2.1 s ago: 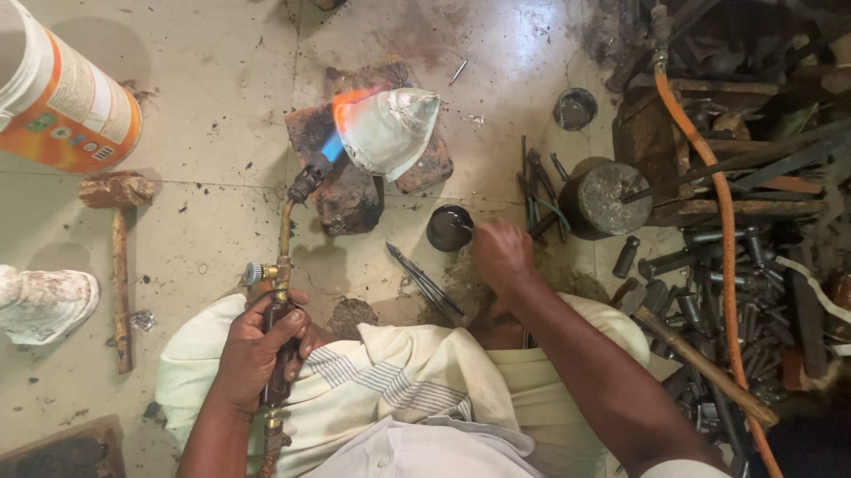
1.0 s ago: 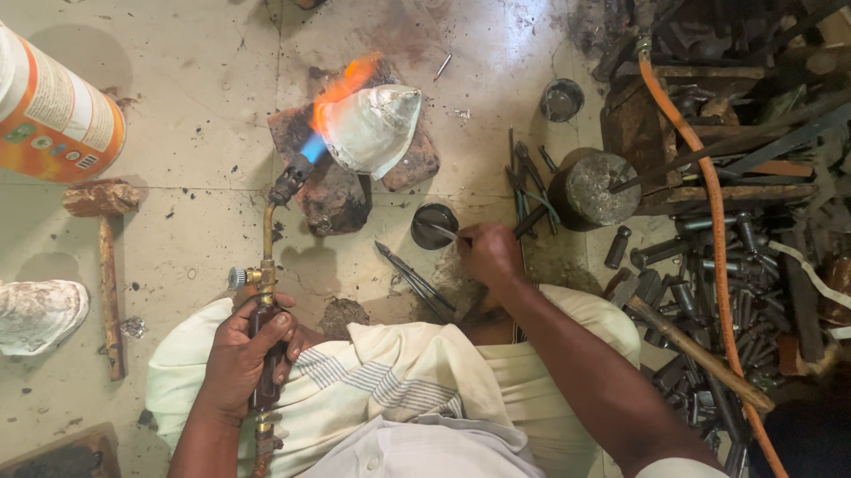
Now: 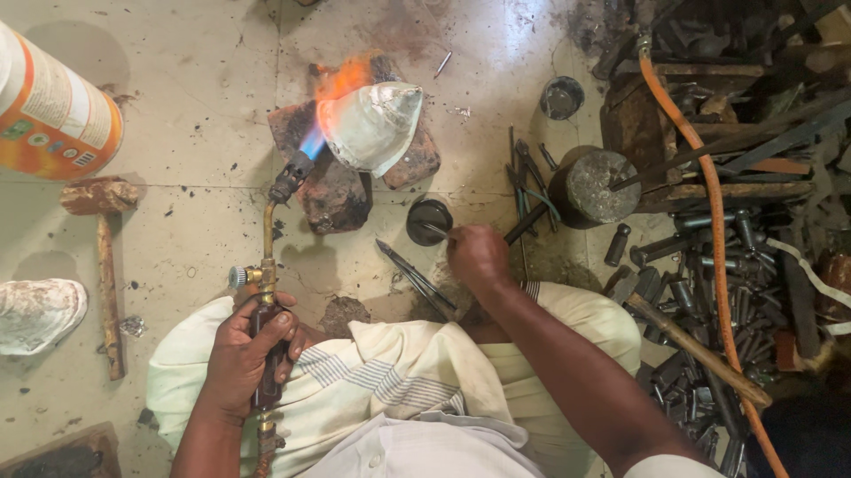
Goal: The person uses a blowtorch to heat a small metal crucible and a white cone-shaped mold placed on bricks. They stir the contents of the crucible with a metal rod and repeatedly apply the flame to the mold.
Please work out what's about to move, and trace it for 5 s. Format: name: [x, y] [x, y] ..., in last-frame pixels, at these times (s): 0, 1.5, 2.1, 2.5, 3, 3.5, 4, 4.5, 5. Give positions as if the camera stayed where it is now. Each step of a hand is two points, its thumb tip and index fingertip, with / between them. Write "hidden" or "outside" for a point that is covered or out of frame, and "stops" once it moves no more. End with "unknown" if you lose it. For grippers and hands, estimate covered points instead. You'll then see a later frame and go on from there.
brass gas blowtorch: [267, 285] [266, 270] [265, 268] [264, 269] [276, 270] [274, 285] [271, 291] [263, 290] [263, 282]
steel tweezers: [440, 231] [334, 134] [334, 130] [334, 130] [366, 137] [402, 276] [380, 280] [375, 286] [383, 291]
left hand: [288, 317]/[292, 302] [289, 299]/[294, 288] [289, 300]/[295, 290] [286, 301]/[295, 290] [294, 301]/[301, 291] [293, 307]/[301, 297] [290, 313]/[296, 301] [285, 317]/[291, 304] [281, 321]/[287, 307]
right hand: [453, 245]/[449, 240] [365, 151]/[366, 142] [362, 144]/[366, 144] [365, 146]/[369, 149] [404, 163]/[404, 149] [433, 286]/[424, 269] [418, 289]/[417, 290] [415, 306]/[415, 300] [537, 225]/[546, 226]

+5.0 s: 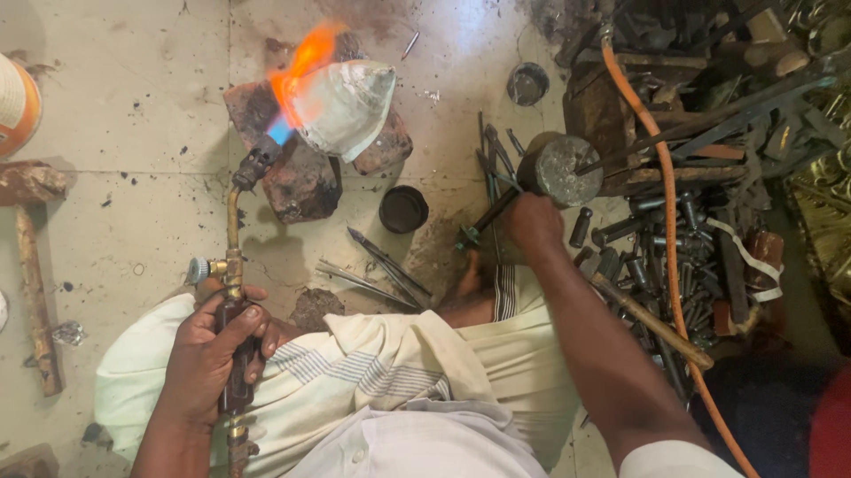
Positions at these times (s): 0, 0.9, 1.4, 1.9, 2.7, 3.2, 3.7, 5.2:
brass gas blowtorch: [234, 272] [236, 267] [245, 272] [249, 270] [246, 278] [245, 283] [253, 286] [247, 277]
long thin metal rod: [488, 179] [488, 179] [484, 178] [504, 132] [462, 140] [406, 107] [416, 107] [342, 176]
dark bar tool with green knob: [492, 215] [486, 258] [453, 265] stops
left hand: [257, 313]/[261, 298] [262, 309]/[266, 295] [268, 301]/[274, 291] [271, 296]/[276, 285] [271, 303]/[277, 294] [270, 309]/[276, 296] [272, 314]/[282, 297] [269, 302]/[279, 285]
right hand: [509, 209]/[517, 209] [533, 233]/[538, 226] [492, 216]/[502, 190] [501, 176]/[514, 169] [515, 187]/[516, 168] [503, 193]/[499, 174] [507, 191]/[507, 174] [456, 207]/[446, 192]

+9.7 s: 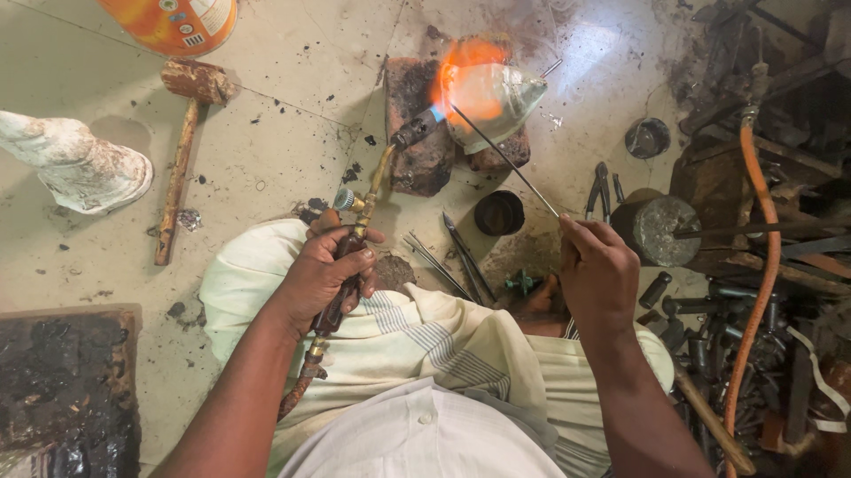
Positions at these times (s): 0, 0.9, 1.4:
right hand: [565, 229]/[560, 214] [557, 224]/[555, 208] [555, 214]/[552, 196]

